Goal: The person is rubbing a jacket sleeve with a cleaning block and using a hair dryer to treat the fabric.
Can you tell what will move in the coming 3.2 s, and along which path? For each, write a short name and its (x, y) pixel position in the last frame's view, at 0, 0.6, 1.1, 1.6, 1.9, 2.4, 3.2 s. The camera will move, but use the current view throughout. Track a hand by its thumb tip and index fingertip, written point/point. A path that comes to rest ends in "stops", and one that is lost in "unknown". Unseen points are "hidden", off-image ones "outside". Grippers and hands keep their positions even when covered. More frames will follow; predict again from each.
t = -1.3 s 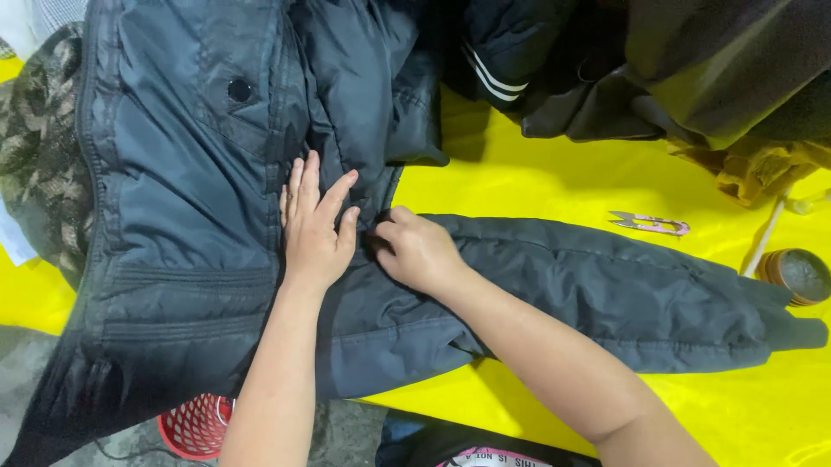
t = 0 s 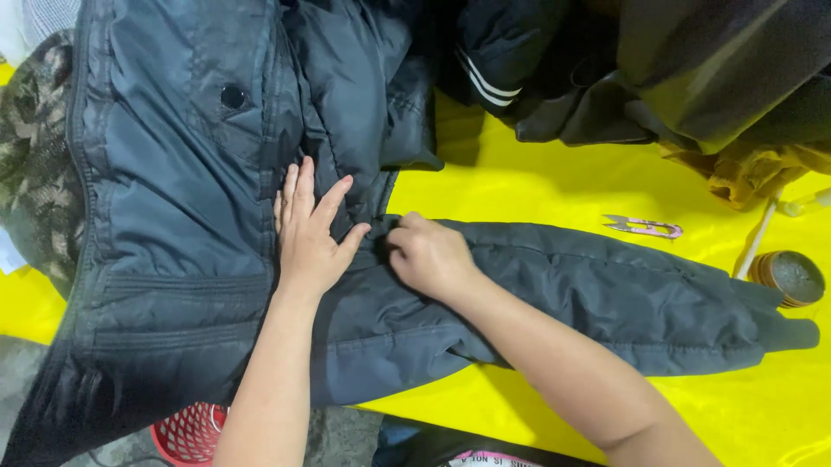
small dark cleaning block: (391, 245) (409, 245) (403, 246) (424, 240) (457, 245) (507, 249) (509, 247)
left hand: (365, 222)/(350, 178) (366, 223)/(350, 177) (365, 223)/(350, 177) (365, 224)/(350, 176) (365, 223)/(350, 176) (379, 220)/(363, 187) (472, 271)/(462, 253)
right hand: (396, 250)/(393, 245) (408, 248)/(407, 244) (402, 246)/(401, 242) (420, 241)/(419, 235) (451, 249)/(453, 245) (497, 247)/(496, 241) (496, 245)/(495, 239)

